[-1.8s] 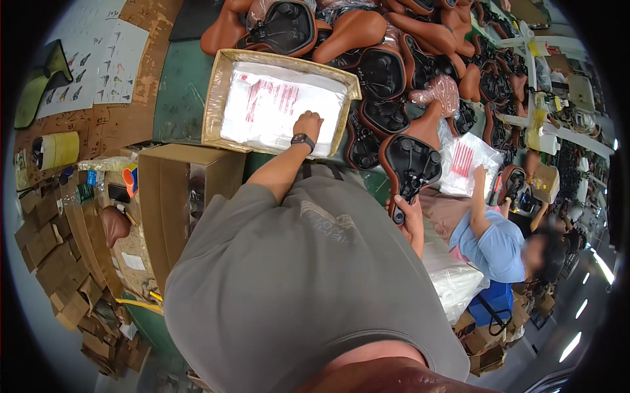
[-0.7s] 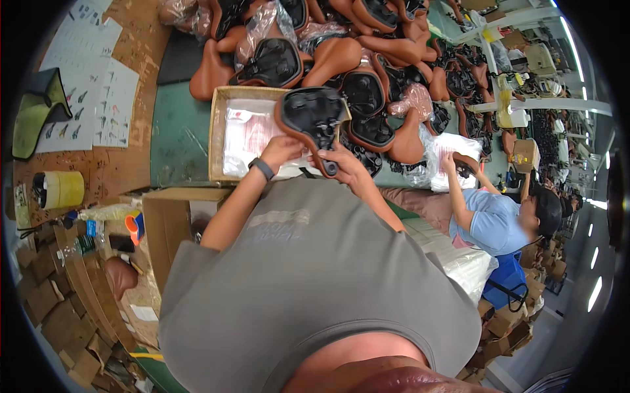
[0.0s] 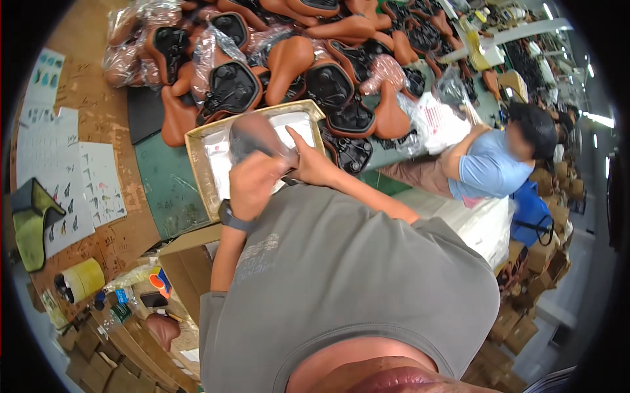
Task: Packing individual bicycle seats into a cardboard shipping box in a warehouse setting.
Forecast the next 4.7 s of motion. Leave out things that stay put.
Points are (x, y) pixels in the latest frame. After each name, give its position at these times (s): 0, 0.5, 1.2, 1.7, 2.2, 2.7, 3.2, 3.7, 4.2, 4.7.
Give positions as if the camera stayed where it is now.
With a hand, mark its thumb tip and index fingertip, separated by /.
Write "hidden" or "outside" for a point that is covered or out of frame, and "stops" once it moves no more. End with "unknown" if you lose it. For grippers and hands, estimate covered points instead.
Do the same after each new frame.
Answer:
brown bicycle seat: (260, 140) (147, 155) (168, 172) stops
brown bicycle seat: (391, 114) (391, 114) (347, 167) (341, 167) (354, 159) (314, 140) (286, 131) (138, 161) (141, 147) (141, 147)
brown bicycle seat: (351, 118) (351, 118) (351, 118) (351, 118) (351, 118) (351, 118) (351, 118) (375, 130) (345, 166) (347, 171)
clear plastic bag with red print: (258, 142) (149, 157) (168, 172) stops
clear plastic bag with red print: hidden (265, 149) (253, 163) (256, 157) (256, 159) (265, 165) (274, 132) (128, 162) (140, 146) (140, 146)
clear plastic bag with red print: hidden hidden hidden hidden hidden hidden hidden (278, 132) (254, 160) (250, 157)
left hand: (274, 171)/(275, 169) (202, 161)/(196, 154) (294, 163)/(291, 160) (285, 164)/(284, 166) (291, 163)/(284, 166) (298, 166)/(303, 168) (292, 144)/(299, 132) (154, 132)/(129, 140) (295, 153)/(291, 153) (297, 149)/(293, 151)
right hand: (291, 175)/(290, 130) (353, 133)/(355, 135) (355, 157)/(362, 156) (351, 144)/(350, 154) (346, 193)/(369, 166) (331, 180)/(324, 158) (313, 163)/(314, 124) (382, 104)/(379, 115) (372, 161)/(351, 163) (352, 194)/(371, 172)

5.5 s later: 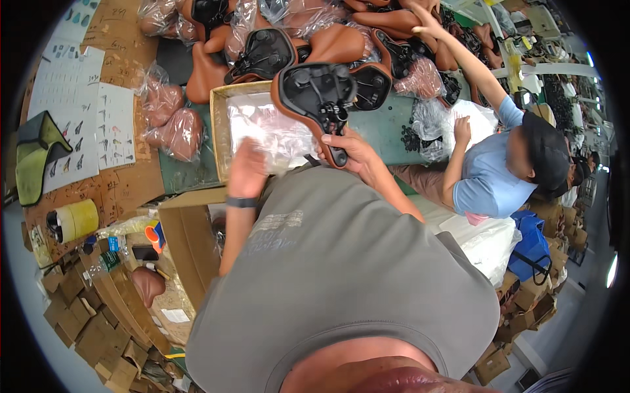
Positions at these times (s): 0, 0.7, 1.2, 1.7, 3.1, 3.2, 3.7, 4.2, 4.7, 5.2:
brown bicycle seat: (316, 98) (213, 71) (178, 88) (178, 88) (178, 88) (178, 88) (178, 88) hidden hidden hidden
brown bicycle seat: (369, 86) (368, 76) (371, 149) (386, 144) (222, 66) (173, 64) (165, 69) stops
brown bicycle seat: (396, 52) (396, 52) (396, 52) (396, 52) (382, 43) (391, 46) (442, 117) (377, 126) (342, 85) (319, 85)
clear plastic bag with red print: (276, 138) (197, 78) (174, 91) (174, 91) (174, 91) (174, 91) (174, 91) hidden hidden hidden
clear plastic bag with red print: hidden (291, 121) (278, 135) (279, 130) (205, 80) (168, 70) (163, 70) stops
clear plastic bag with red print: hidden hidden hidden hidden (298, 97) (298, 97) (282, 124) (283, 129) (266, 121) (328, 50)
left hand: (242, 145)/(249, 139) (135, 107)/(115, 110) (331, 128)/(324, 127) (308, 123)/(310, 125) (139, 85)/(127, 89) (166, 87)/(145, 89) (328, 124)/(322, 125) (309, 124)/(314, 124) (224, 138)/(231, 135) (280, 87)/(282, 81)
right hand: (325, 136)/(319, 130) (354, 71)/(363, 64) (388, 154)/(381, 153) (383, 171)/(380, 160) (379, 47)/(386, 28) (384, 43)/(387, 22) (450, 151)/(447, 138) (359, 161)/(361, 148) (340, 124)/(333, 119) (344, 112)/(337, 95)

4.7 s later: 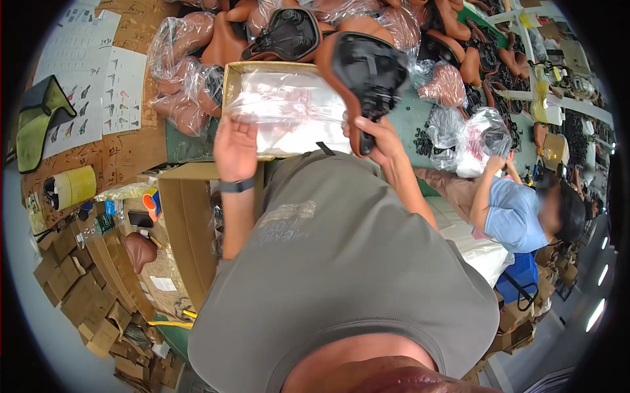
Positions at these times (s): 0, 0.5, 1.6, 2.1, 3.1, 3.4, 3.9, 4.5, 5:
brown bicycle seat: (364, 79) (338, 78) outside hidden hidden hidden hidden hidden hidden
brown bicycle seat: (364, 27) (364, 27) (364, 27) (364, 27) (364, 27) (364, 27) (359, 50) (384, 126) (389, 150)
bicycle seat wrapped in plastic: (402, 27) (402, 27) (395, 30) outside outside outside outside hidden hidden
bicycle seat wrapped in plastic: (386, 69) (386, 69) (386, 69) (386, 69) outside outside outside hidden hidden
bicycle seat wrapped in plastic: (337, 2) (337, 2) (337, 2) (336, 1) (336, 0) outside outside hidden hidden
clear plastic bag with red print: (281, 106) (359, 42) outside hidden hidden hidden hidden hidden hidden
clear plastic bag with red print: hidden hidden (306, 101) (306, 101) (306, 101) (306, 101) (306, 101) (284, 111) (291, 106)
left hand: (234, 116)/(242, 114) (301, 73)/(304, 67) (257, 0)/outside (317, 3)/outside outside/(162, 6) (308, 38)/(290, 22) (200, 9)/(187, 7) (338, 114)/(330, 111) (322, 98)/(322, 102)
right hand: (356, 120)/(350, 112) (362, 107)/(358, 88) (390, 36)/(411, 45) (400, 61)/(417, 59) (373, 11)/outside (360, 21)/(371, 9) (346, 58)/(336, 44) (387, 150)/(401, 142) (380, 162)/(378, 164)

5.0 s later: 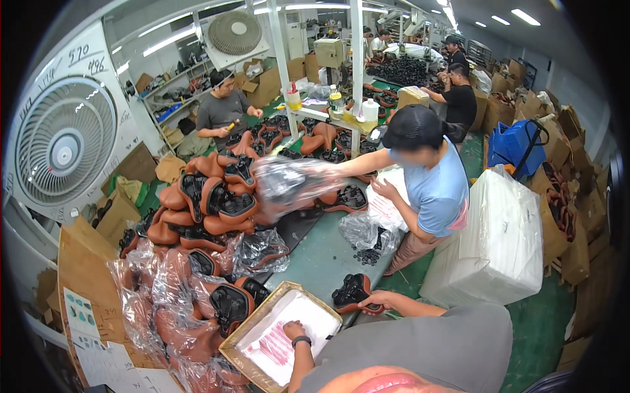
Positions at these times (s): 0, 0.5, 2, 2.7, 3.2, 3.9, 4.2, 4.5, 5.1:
brown bicycle seat: (354, 294) (355, 291) (276, 322) (261, 297) (168, 366) (163, 346) stops
brown bicycle seat: (229, 306) (229, 306) (229, 306) (229, 306) (229, 306) (304, 242) (352, 287) (348, 293) (308, 296)
clear plastic bag with red print: (283, 339) (283, 340) (275, 351) (257, 313) (168, 369) (163, 346) stops
clear plastic bag with red print: hidden hidden hidden hidden (262, 318) (282, 339) (285, 333) (269, 338) (283, 334)
left hand: (292, 318)/(296, 319) (298, 316)/(300, 318) (297, 342)/(300, 339) (284, 349)/(288, 350) (193, 356)/(184, 360) (279, 353)/(272, 343) (299, 330)/(294, 332) (278, 338)/(276, 334) (265, 322)/(273, 319)
right hand: (358, 306)/(361, 307) (355, 305)/(356, 306) (298, 330)/(296, 329) (285, 316)/(281, 299) (243, 295)/(243, 287) (314, 236)/(313, 226) (346, 273)/(347, 267) (359, 294)/(357, 289) (339, 318)/(323, 312)

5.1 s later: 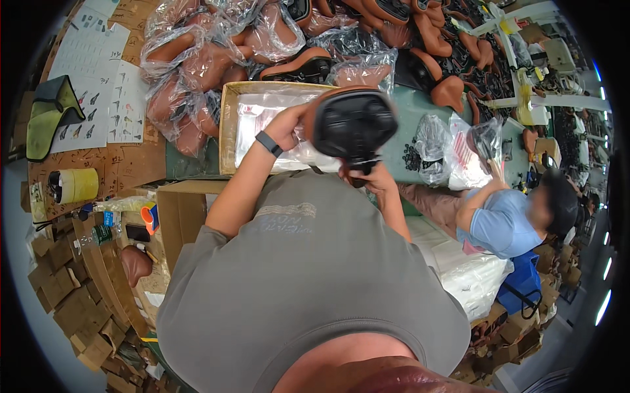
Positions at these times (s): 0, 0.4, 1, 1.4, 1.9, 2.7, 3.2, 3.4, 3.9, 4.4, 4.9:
brown bicycle seat: (351, 126) (251, 90) (158, 6) (166, 19) hidden hidden hidden hidden hidden hidden hidden
brown bicycle seat: (300, 67) (300, 67) (300, 67) (288, 54) (415, 130) (323, 127) (241, 96) (257, 60) (199, 50) (151, 10) (151, 10)
brown bicycle seat: hidden hidden hidden hidden (267, 73) (267, 73) hidden hidden hidden (272, 86) (299, 68)
clear plastic bag with red print: (290, 128) (244, 82) (150, 14) (166, 19) hidden hidden hidden hidden hidden hidden hidden
clear plastic bag with red print: hidden hidden (279, 112) (279, 112) (284, 131) (277, 142) (259, 138) (254, 120) (229, 61) (150, 10) (150, 10)
left hand: (300, 105)/(311, 111) (223, 15)/(229, 16) (139, 69)/(144, 73) (290, 127)/(290, 124) (334, 132)/(329, 131) (308, 161)/(310, 161) (282, 136)/(284, 135) (218, 119)/(226, 114) (223, 50)/(228, 43) (159, 83)/(144, 79) (229, 105)/(225, 90)
right hand: (354, 175)/(348, 153) (276, 119)/(273, 94) (212, 19)/(210, 17) (282, 78)/(273, 62) (400, 174)/(398, 159) (334, 155)/(323, 145) (285, 136)/(282, 119) (296, 102)/(292, 96) (272, 95)/(276, 75) (270, 76)/(277, 79) (302, 60)/(328, 54)

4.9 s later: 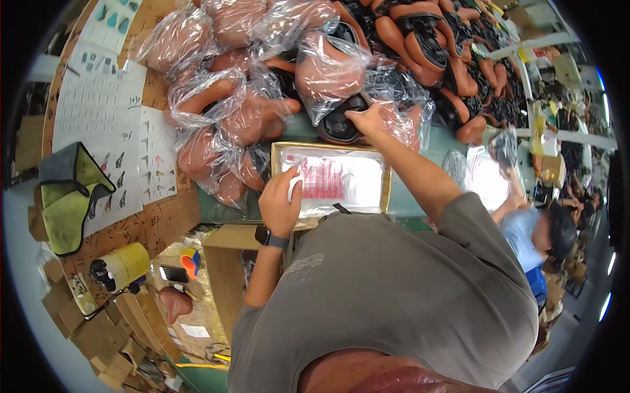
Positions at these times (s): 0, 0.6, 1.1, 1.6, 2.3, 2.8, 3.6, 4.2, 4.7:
brown bicycle seat: (345, 120) (458, 204) (417, 218) (415, 222) (389, 188) (392, 185) (325, 192) (205, 205) (221, 210)
clear plastic bag with red print: (330, 180) (330, 180) (329, 181) (334, 184) (323, 188) (329, 193) (330, 235) (202, 206) (213, 212)
left hand: (300, 184)/(295, 168) (425, 237)/(426, 200) (366, 185)/(357, 183) (372, 187)/(367, 186) (357, 187)/(356, 187) (320, 199)/(325, 196) (327, 272)/(335, 268) (212, 217)/(213, 213) (360, 192)/(373, 177)
right hand: (351, 114)/(373, 106) (486, 228)/(471, 195) (413, 225)/(407, 226) (409, 229)/(405, 229) (386, 219)/(388, 197) (387, 220)/(381, 200) (342, 198)/(341, 174) (381, 160)/(372, 154) (363, 76)/(369, 66)

